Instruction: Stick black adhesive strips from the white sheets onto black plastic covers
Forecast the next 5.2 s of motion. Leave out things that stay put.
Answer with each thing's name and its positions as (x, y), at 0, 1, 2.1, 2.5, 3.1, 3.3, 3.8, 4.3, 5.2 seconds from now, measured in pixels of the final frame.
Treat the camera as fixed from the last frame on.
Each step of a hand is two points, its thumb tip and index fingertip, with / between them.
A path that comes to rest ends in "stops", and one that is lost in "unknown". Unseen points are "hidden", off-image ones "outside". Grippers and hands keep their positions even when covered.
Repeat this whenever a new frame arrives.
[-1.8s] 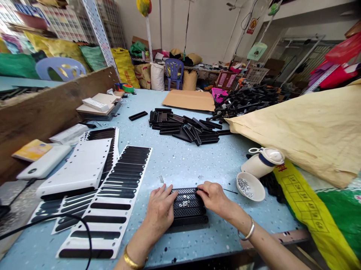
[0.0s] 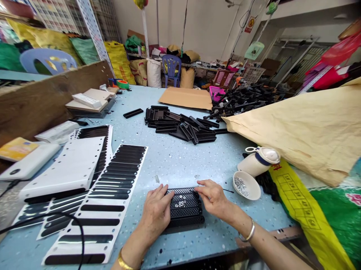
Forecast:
left hand: (166, 199)/(174, 193) (154, 204)/(167, 194) (146, 199)/(167, 192) (155, 202)/(170, 192) (156, 204)/(170, 191) (163, 208)/(182, 196) (148, 214)/(169, 199) (146, 217)/(167, 200) (145, 219)/(167, 200)
right hand: (201, 192)/(193, 191) (206, 198)/(195, 193) (200, 193)/(195, 197) (200, 192)/(194, 194) (199, 192)/(193, 191) (195, 202)/(184, 198) (199, 203)/(188, 197) (209, 202)/(197, 196) (209, 202)/(196, 198)

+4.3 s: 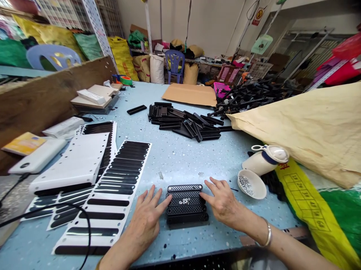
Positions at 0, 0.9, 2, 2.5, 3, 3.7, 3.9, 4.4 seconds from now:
left hand: (150, 212)/(171, 196) (149, 214)/(171, 196) (148, 215)/(170, 196) (146, 221)/(169, 198) (153, 213)/(169, 195) (167, 219)/(181, 205) (165, 217)/(178, 206) (162, 219)/(178, 204)
right hand: (212, 199)/(200, 193) (213, 200)/(199, 195) (212, 199)/(199, 195) (212, 200)/(200, 195) (211, 200)/(199, 196) (199, 205)/(188, 200) (201, 206)/(189, 201) (217, 208)/(203, 200)

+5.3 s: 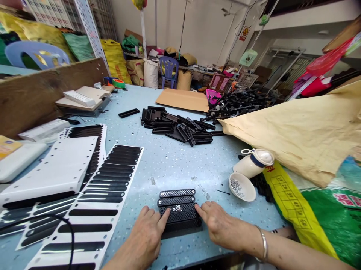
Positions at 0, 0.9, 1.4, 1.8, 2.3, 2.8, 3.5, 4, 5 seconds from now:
left hand: (155, 228)/(172, 211) (143, 234)/(164, 215) (162, 226)/(176, 209) (163, 231)/(174, 228) (160, 237)/(177, 218) (155, 236)/(175, 217) (156, 235)/(175, 217) (156, 233)/(175, 217) (152, 233)/(166, 222)
right hand: (214, 223)/(195, 208) (207, 218)/(194, 210) (194, 214)/(186, 215) (189, 216)/(187, 226) (199, 231)/(186, 222) (210, 225)/(198, 215) (212, 231)/(201, 214) (218, 234)/(198, 215) (206, 222)/(198, 224)

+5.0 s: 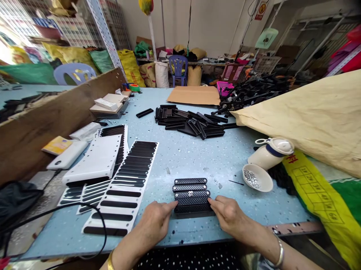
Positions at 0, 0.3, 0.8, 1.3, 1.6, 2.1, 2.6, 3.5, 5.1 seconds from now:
left hand: (166, 210)/(179, 203) (173, 212)/(180, 204) (175, 208)/(180, 203) (175, 207)/(181, 204) (175, 207)/(180, 203) (186, 195)/(187, 203) (180, 209)/(183, 218) (174, 220)/(185, 210) (166, 221)/(179, 209)
right hand: (214, 205)/(208, 207) (212, 199)/(206, 202) (210, 200)/(208, 199) (208, 196)/(210, 203) (211, 194)/(211, 201) (195, 194)/(194, 199) (205, 206)/(201, 211) (218, 228)/(200, 209) (229, 231)/(210, 207)

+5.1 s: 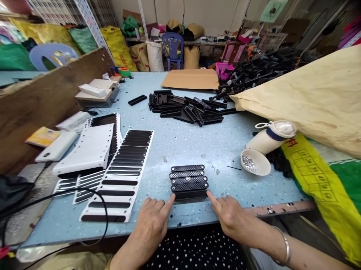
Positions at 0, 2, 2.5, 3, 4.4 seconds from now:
white sheet of black adhesive strips: (121, 174) (121, 174) (121, 174) (121, 174) (111, 180)
few small silver washers: (188, 179) hidden (237, 163) (248, 159) hidden
right hand: (225, 213)/(207, 192) (183, 184)/(183, 186) (237, 159)/(232, 163) (249, 163)/(244, 162) (122, 223)/(114, 219)

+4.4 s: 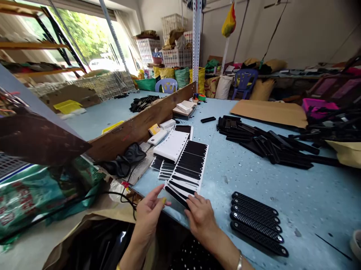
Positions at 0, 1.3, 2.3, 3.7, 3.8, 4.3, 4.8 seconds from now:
white sheet of black adhesive strips: (189, 171) (200, 182) (200, 186) (206, 184) stops
black adhesive strip: (177, 197) (196, 226) (273, 212) (293, 250) (292, 245) (267, 238) (252, 231)
black plastic cover: (258, 238) (258, 238) (258, 238) (258, 238) (258, 238) (253, 235) (250, 237)
left hand: (167, 195)/(164, 184) (188, 216)/(187, 219) (172, 206)/(170, 210) (237, 228)/(230, 218) (234, 223)/(230, 216) (235, 227)/(237, 220) (235, 228)/(238, 222)
right hand: (189, 209)/(184, 202) (195, 227)/(189, 218) (279, 196)/(272, 194) (301, 261)/(295, 252) (299, 254)/(293, 246) (284, 254)/(278, 246) (270, 244)/(263, 235)

